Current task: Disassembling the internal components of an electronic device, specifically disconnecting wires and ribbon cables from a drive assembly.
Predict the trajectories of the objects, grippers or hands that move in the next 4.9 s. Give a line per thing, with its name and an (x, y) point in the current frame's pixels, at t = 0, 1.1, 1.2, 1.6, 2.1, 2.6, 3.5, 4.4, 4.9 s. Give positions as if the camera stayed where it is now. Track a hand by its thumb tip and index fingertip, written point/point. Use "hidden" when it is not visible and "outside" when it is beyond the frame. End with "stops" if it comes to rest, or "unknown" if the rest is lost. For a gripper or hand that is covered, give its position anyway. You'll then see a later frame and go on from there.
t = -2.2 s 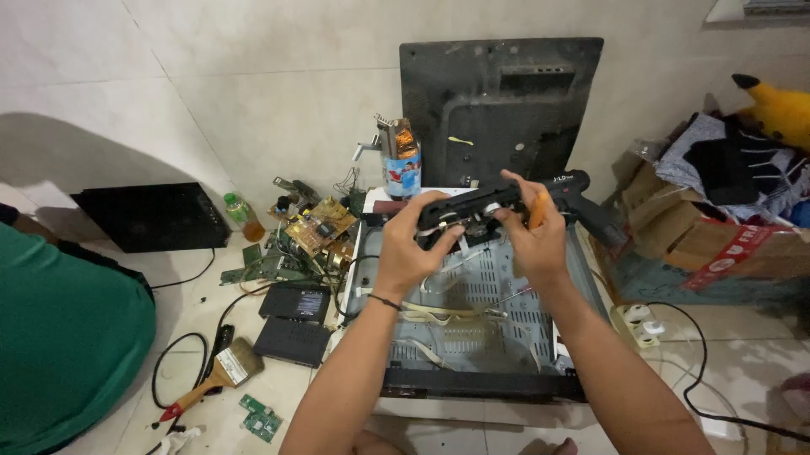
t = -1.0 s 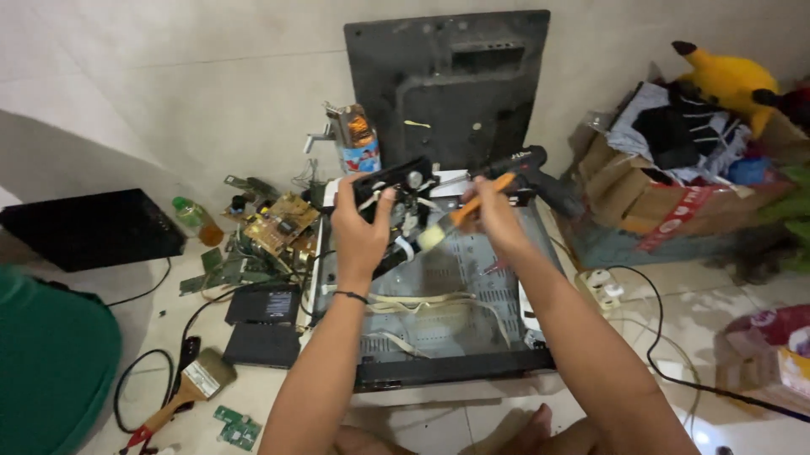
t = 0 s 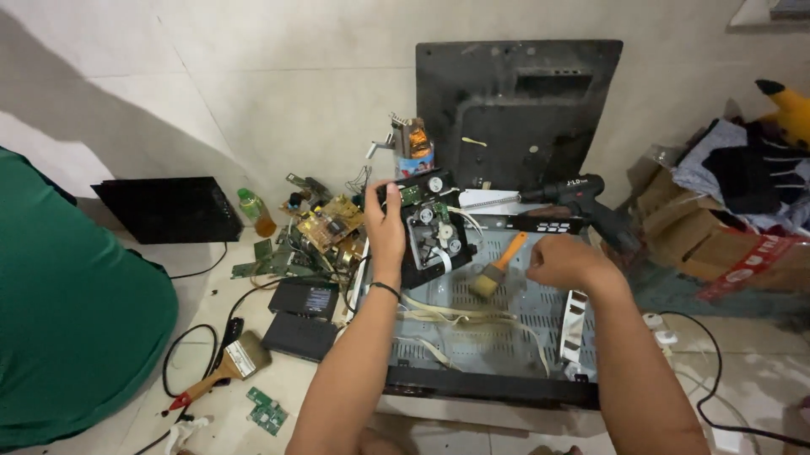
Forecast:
black disc drive assembly: (427, 227) (442, 222) (442, 222) (442, 220) (446, 220) stops
thin screwdriver: hidden (469, 216) (469, 216) (470, 216) (483, 218) stops
small circuit board with motor and ribbon cable: (411, 193) (439, 197) (439, 196) (440, 197) (444, 200) (447, 201) (442, 199) hidden hidden
left hand: (391, 184)/(392, 181) (423, 185)/(418, 177) (422, 185)/(417, 178) (424, 185)/(417, 178) (453, 206)/(430, 179) (453, 212)/(434, 176) (447, 208)/(425, 177) stops
right hand: (531, 272)/(538, 270) (477, 228)/(463, 219) (477, 229)/(463, 221) (477, 228)/(466, 220) (494, 224)/(474, 222) (496, 225)/(473, 224) (487, 225)/(484, 211) (485, 218)/(487, 197) (493, 214)/(489, 208)

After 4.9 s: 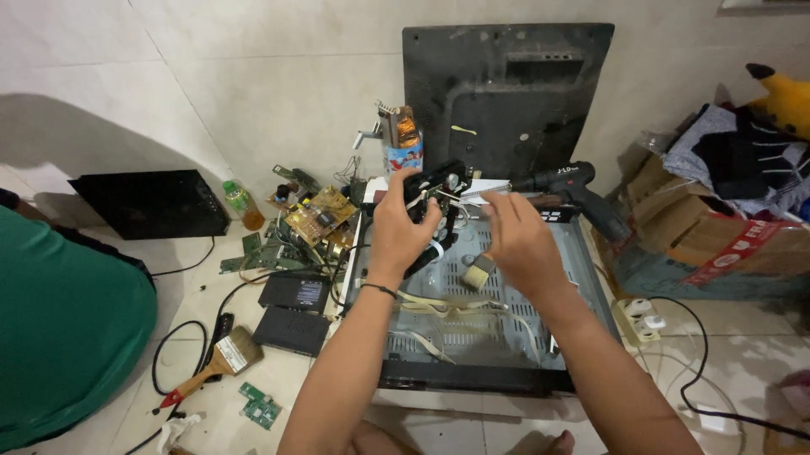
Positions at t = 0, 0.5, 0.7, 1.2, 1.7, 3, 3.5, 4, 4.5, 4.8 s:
black disc drive assembly: (440, 212) (440, 211) (440, 212) (436, 214) (438, 213) (443, 213) (455, 203) (466, 199) (471, 196) (462, 198)
thin screwdriver: (473, 207) (470, 206) (473, 206) (469, 209) (471, 207) (472, 209) (490, 213) (504, 211) (502, 222) (522, 209)
left hand: (435, 199)/(419, 171) (431, 198)/(418, 171) (432, 196)/(418, 170) (434, 187)/(413, 172) (434, 190)/(415, 172) (440, 196)/(445, 192) (451, 203)/(456, 201) (468, 218)/(477, 203) (471, 217)/(475, 201) (462, 215)/(466, 194)
right hand: (481, 206)/(477, 199) (477, 213)/(477, 202) (473, 213)/(474, 198) (478, 208)/(470, 200) (475, 215)/(471, 202) (479, 211)/(481, 209) (473, 219)/(473, 213) (479, 218)/(480, 216) (479, 220)/(487, 213) (502, 209)/(507, 205)

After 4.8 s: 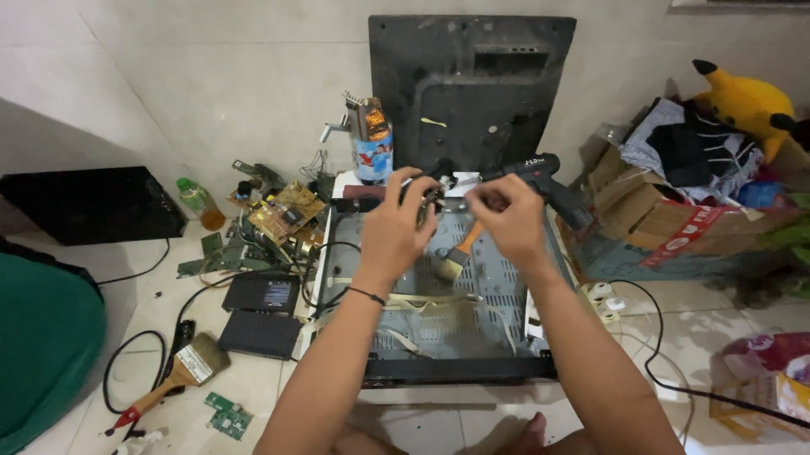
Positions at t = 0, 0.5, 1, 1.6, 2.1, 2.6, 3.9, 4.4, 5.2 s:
black disc drive assembly: (430, 190) (420, 203) (422, 202) (424, 202) (407, 208) stops
thin screwdriver: (490, 198) (523, 210) (526, 209) (535, 196) (473, 168) (428, 205) (432, 204) (432, 203) (439, 207)
left hand: (431, 207)/(435, 185) (418, 199)/(420, 179) (416, 197)/(418, 178) (416, 198)/(414, 171) (408, 188)/(386, 154) stops
right hand: (470, 200)/(475, 195) (514, 228)/(520, 229) (523, 227)/(526, 227) (533, 205)/(536, 206) (481, 195)/(473, 163) (445, 219)/(425, 196) (449, 220)/(429, 199) (442, 212)/(436, 204) (436, 211)/(442, 182)

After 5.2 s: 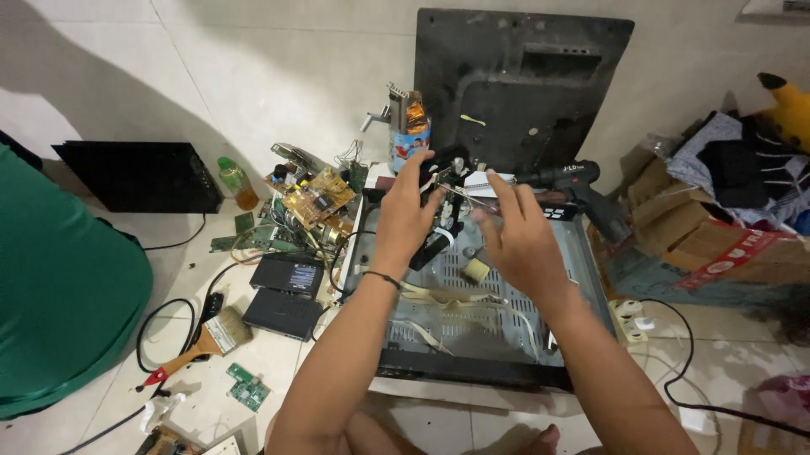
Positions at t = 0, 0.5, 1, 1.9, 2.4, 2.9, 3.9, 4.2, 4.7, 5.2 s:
right hand: (476, 207)/(484, 178) (489, 205)/(483, 192) (487, 208)/(479, 193) (481, 212)/(479, 189) (480, 209)/(481, 191) (483, 213)/(480, 206) (483, 214)/(476, 212) (494, 206)/(487, 205) (580, 234)/(571, 231) (579, 250)/(551, 240)

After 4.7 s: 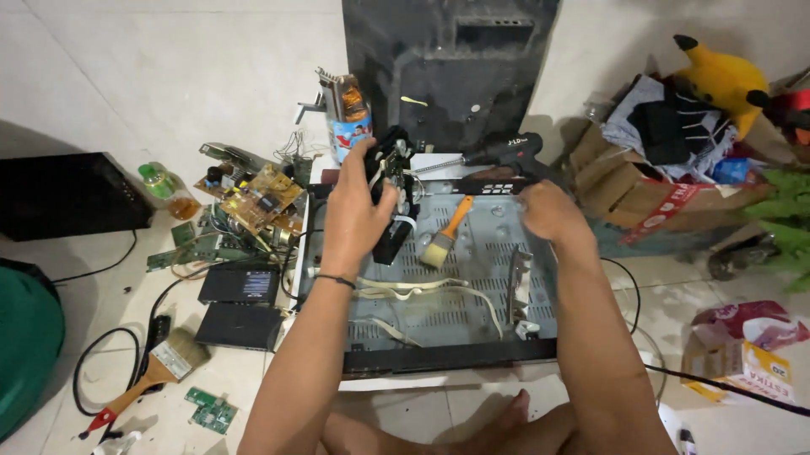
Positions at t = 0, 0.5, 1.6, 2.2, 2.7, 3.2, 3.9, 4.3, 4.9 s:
black disc drive assembly: (392, 192) (393, 194) (409, 188) (411, 186) (407, 188) (405, 190) (402, 193) stops
small circuit board with motor and ribbon cable: (392, 166) (391, 168) (416, 178) (418, 190) (420, 193) (423, 194) (432, 201) (429, 198) (426, 196)
left hand: (383, 184)/(372, 140) (380, 184)/(368, 143) (405, 196)/(404, 147) (409, 207)/(415, 152) (409, 205)/(408, 151) (406, 214)/(411, 153) (423, 217)/(409, 157) (393, 184)/(401, 155) (409, 204)/(409, 192)
right hand: (528, 204)/(520, 202) (529, 220)/(502, 212) (430, 192)/(421, 167) (419, 194)/(420, 176) (424, 194)/(422, 183) (424, 198)/(422, 182) (423, 208)/(430, 189) stops

